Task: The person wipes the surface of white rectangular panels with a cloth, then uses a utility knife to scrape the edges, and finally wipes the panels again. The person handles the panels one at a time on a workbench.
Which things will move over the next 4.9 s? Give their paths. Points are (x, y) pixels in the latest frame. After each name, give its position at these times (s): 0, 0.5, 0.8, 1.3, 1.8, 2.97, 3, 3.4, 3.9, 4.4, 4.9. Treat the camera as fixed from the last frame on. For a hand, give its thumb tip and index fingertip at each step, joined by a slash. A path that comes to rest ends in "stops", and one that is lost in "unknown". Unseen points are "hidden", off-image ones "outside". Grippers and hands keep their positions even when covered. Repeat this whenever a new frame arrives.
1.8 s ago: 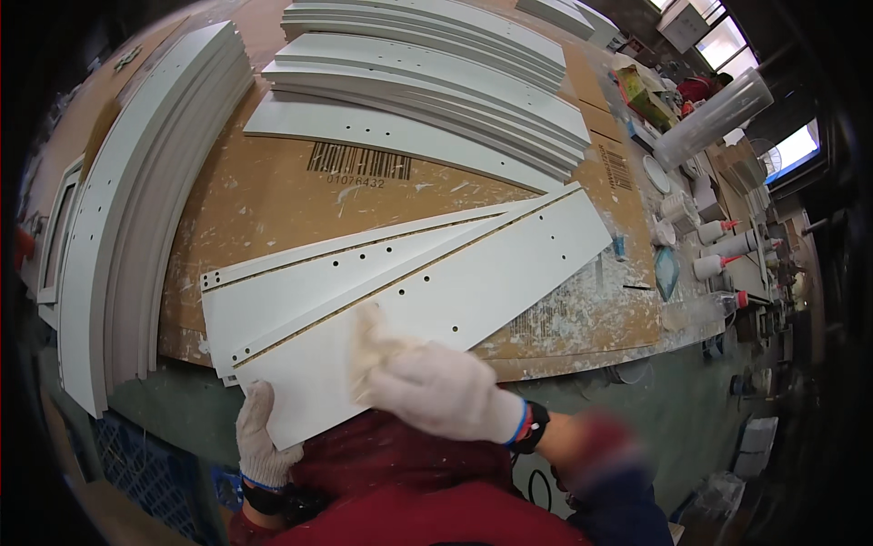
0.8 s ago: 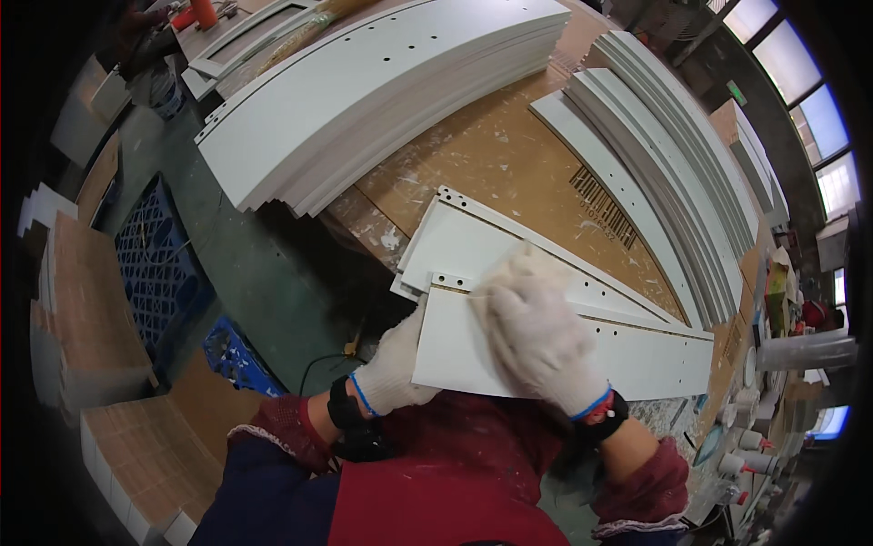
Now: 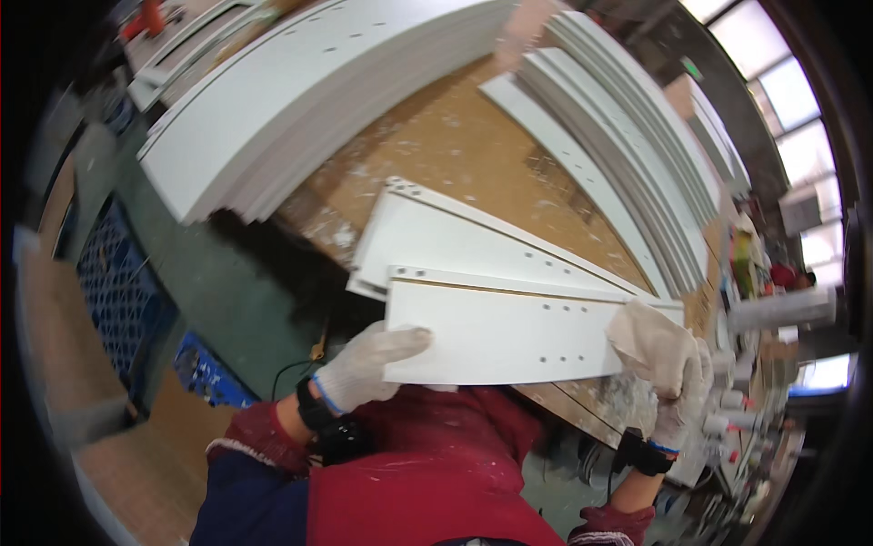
white grooved panel with holes: (563, 334) (513, 310) (463, 161) outside (343, 23) (334, 17) stops
white grooved panel with holes: (525, 270) (525, 270) (525, 270) (525, 270) (525, 270) (535, 287) (535, 288) (521, 302) (508, 315) (544, 301) (545, 282)
beige wiping cloth: (649, 344) (639, 371) (608, 356) (607, 350) (601, 339) (659, 329) (659, 328) (473, 256) (677, 313) (531, 252) (603, 267)
left hand: (413, 350)/(434, 334) (302, 327)/(339, 308) (190, 278)/(244, 244) (173, 113)/(201, 93) (229, 157)/(231, 130) (415, 288)/(409, 207) (418, 285)/(410, 201) (415, 316)/(400, 214) (429, 324)/(405, 216) (433, 314)/(415, 216) (388, 314)/(384, 270)
right hand: (696, 360)/(694, 344) (670, 395)/(668, 387) (647, 375)/(645, 369) (655, 379)/(653, 367) (653, 373)/(658, 361) (667, 347)/(675, 335) (654, 340)/(665, 326) (455, 307)/(463, 269) (672, 313)/(675, 309) (494, 310)/(490, 272) (579, 307)/(588, 274)

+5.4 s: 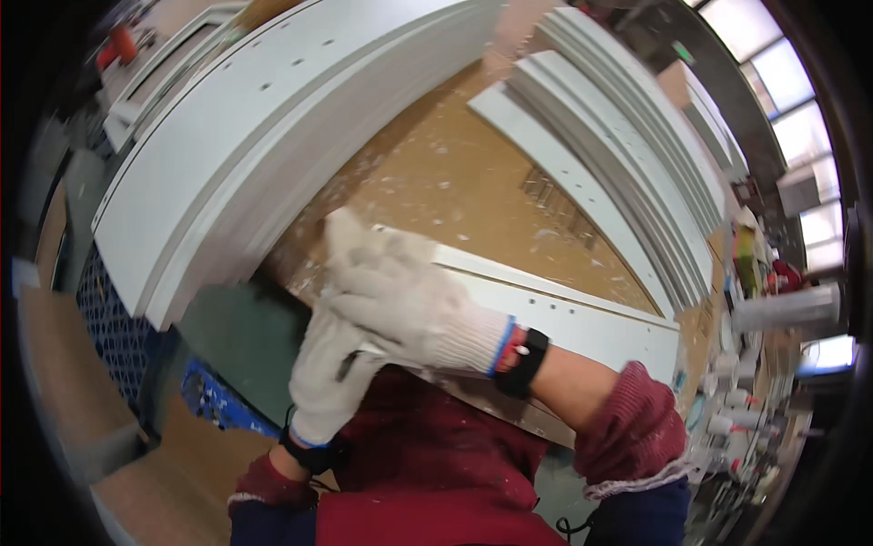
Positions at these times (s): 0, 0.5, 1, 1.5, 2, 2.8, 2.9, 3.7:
white grooved panel with holes: (548, 325) (535, 333) (547, 357) (517, 354) (516, 350) (537, 353) (548, 356) (451, 381)
beige wiping cloth: (352, 248) (539, 333) (594, 321) (376, 343) (566, 350) (561, 330) (603, 329) (611, 307)
left hand: (365, 356)/(364, 343) (372, 364)/(352, 335) (420, 382)/(429, 390) (439, 386)/(445, 387) (438, 384)/(443, 392) (425, 383)/(431, 385) (422, 384)/(428, 385) (303, 386)/(318, 391)
right hand: (365, 336)/(344, 300) (584, 329)/(600, 283) (633, 316)/(629, 292) (440, 311)/(439, 300) (601, 324)/(588, 310) (580, 321)/(568, 305) (632, 326)/(623, 313) (623, 339)/(626, 318)

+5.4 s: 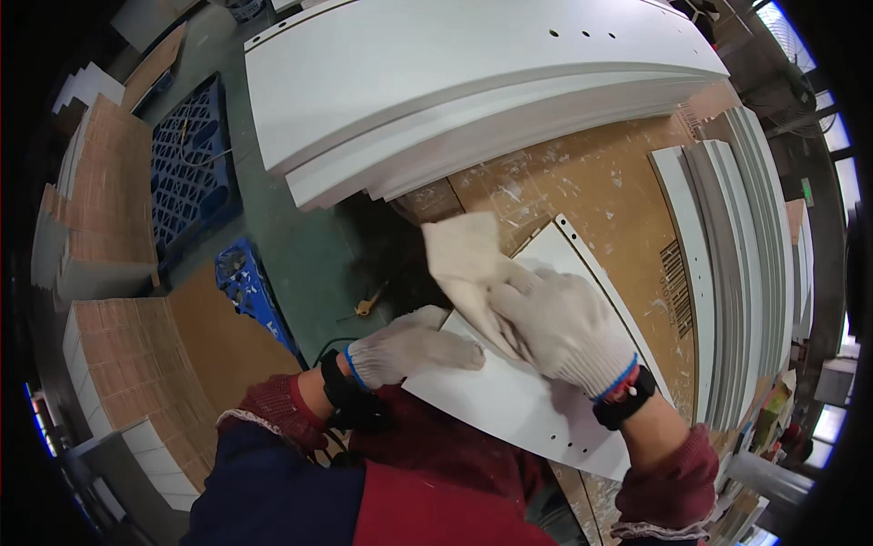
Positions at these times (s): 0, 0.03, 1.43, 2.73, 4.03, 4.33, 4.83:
white grooved panel with holes: (580, 409) (580, 409) (592, 449) (540, 391) (484, 358) (473, 352) (493, 361)
beige wiping cloth: (471, 270) (457, 265) (659, 422) (553, 392) (695, 333) stops
small blue scraper blade: (671, 487) (671, 487) (671, 487) (671, 487) hidden (665, 484) (677, 513)
left hand: (472, 352)/(470, 341) (470, 350)/(464, 341) (465, 377)/(423, 381) (422, 313)/(435, 309) (372, 307)/(375, 299) (385, 297)/(383, 287) (425, 305)/(413, 307)
right hand: (524, 331)/(523, 318) (506, 318)/(503, 303) (677, 471)/(708, 452) (539, 467)/(555, 458) (697, 460)/(706, 452) (658, 493)/(661, 495) (672, 518)/(676, 515)

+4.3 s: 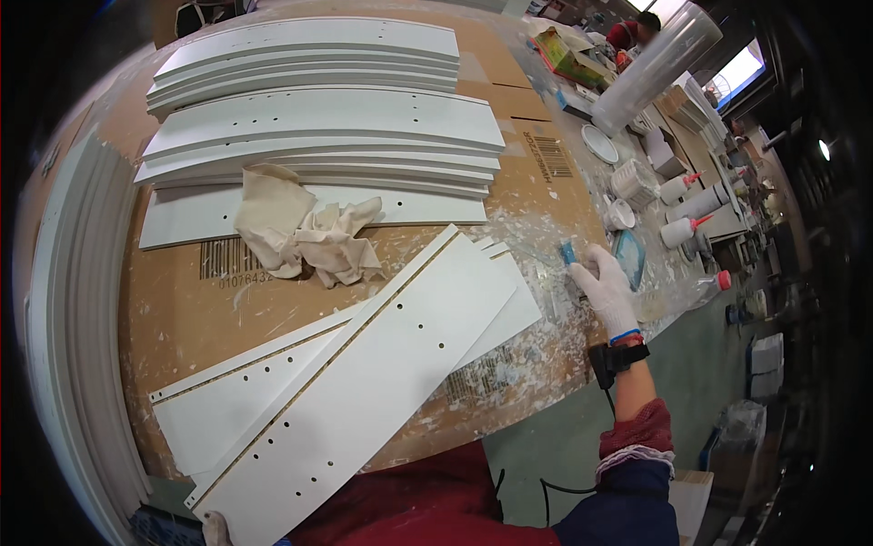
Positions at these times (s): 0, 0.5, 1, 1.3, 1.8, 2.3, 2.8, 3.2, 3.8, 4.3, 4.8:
white grooved panel with holes: (297, 450) (310, 437) (312, 437) (314, 436) (313, 432) (321, 423) (324, 422) (328, 419) stops
small blue scraper blade: (567, 254) (627, 234) (637, 215) (629, 216) (655, 228) (639, 245) (563, 256) (562, 254) (567, 253) (551, 244) (553, 223)
left hand: (210, 514)/(220, 501) (215, 497)/(230, 494) (222, 491)/(232, 490) (223, 491)/(231, 484) (225, 490)/(234, 484) (226, 488)/(236, 485) (237, 504)/(231, 478) (239, 505)/(236, 479) (239, 503)/(235, 478) (235, 494)/(235, 481) (234, 486)/(241, 485)
right hand: (575, 268)/(587, 257) (631, 241)/(632, 232) (639, 221)/(642, 206) (629, 221)/(635, 203) (650, 228)/(658, 217) (637, 247)/(639, 239) (573, 259)/(574, 242) (571, 256)/(573, 239) (576, 254)/(578, 239) (570, 245)/(567, 237) (563, 225)/(564, 211)

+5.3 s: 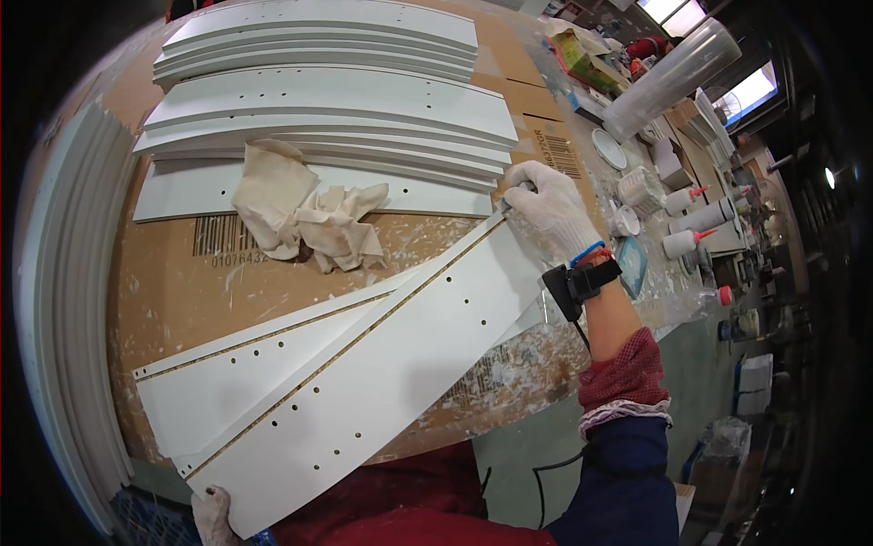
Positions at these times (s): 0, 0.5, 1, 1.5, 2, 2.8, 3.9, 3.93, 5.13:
white grooved panel with holes: (321, 431) (321, 432) (321, 421) (368, 398) (350, 422) (334, 447) (335, 458) (335, 457) (331, 402)
small blue scraper blade: (509, 201) (547, 220) (566, 267) (588, 269) (342, 406) (205, 462) (314, 531) (314, 531) (465, 449)
left hand: (217, 488)/(219, 474) (215, 489)/(222, 479) (207, 478)/(217, 472) (259, 475)/(266, 468) (305, 504)/(327, 486) (298, 496)/(324, 498) (267, 481)/(298, 480) (268, 480)/(300, 480) (223, 488)/(229, 467)
right hand: (514, 196)/(517, 184) (560, 216)/(561, 204) (577, 268)/(580, 252) (604, 261)/(603, 249) (360, 421)/(325, 369) (215, 460)/(174, 440) (335, 535)/(300, 535) (335, 536)/(300, 536) (475, 433)/(469, 417)

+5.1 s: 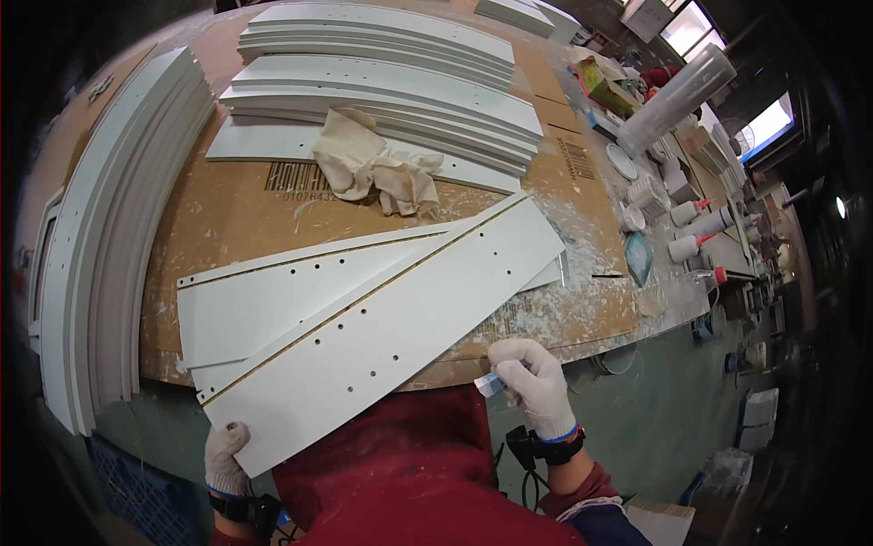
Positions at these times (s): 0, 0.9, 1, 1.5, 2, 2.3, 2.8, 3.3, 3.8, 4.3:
white grooved panel with holes: (363, 347) (354, 367) (356, 366) (374, 372) (424, 369) (407, 346) (389, 335) (384, 343) (378, 340) (375, 345)
small blue scraper blade: (490, 384) (509, 361) (500, 368) (501, 350) (485, 369) (476, 379) (497, 390) (614, 265) (590, 241) (584, 248)
left hand: (234, 419)/(245, 402) (234, 442)/(237, 431) (238, 440)/(239, 425) (258, 463)/(251, 435) (226, 431)/(216, 417) (213, 426)/(207, 413) (202, 419)/(202, 409) (195, 420)/(173, 400) (250, 462)/(229, 439) (204, 441)/(213, 433)
right hand: (501, 365)/(495, 354) (510, 331)/(495, 334) (504, 335)/(488, 340) (497, 315)/(479, 313) (492, 330)/(487, 321) (468, 344)/(463, 341) (488, 364)/(476, 364) (621, 263)/(615, 258) (600, 239)/(604, 234) (597, 248)/(596, 238)

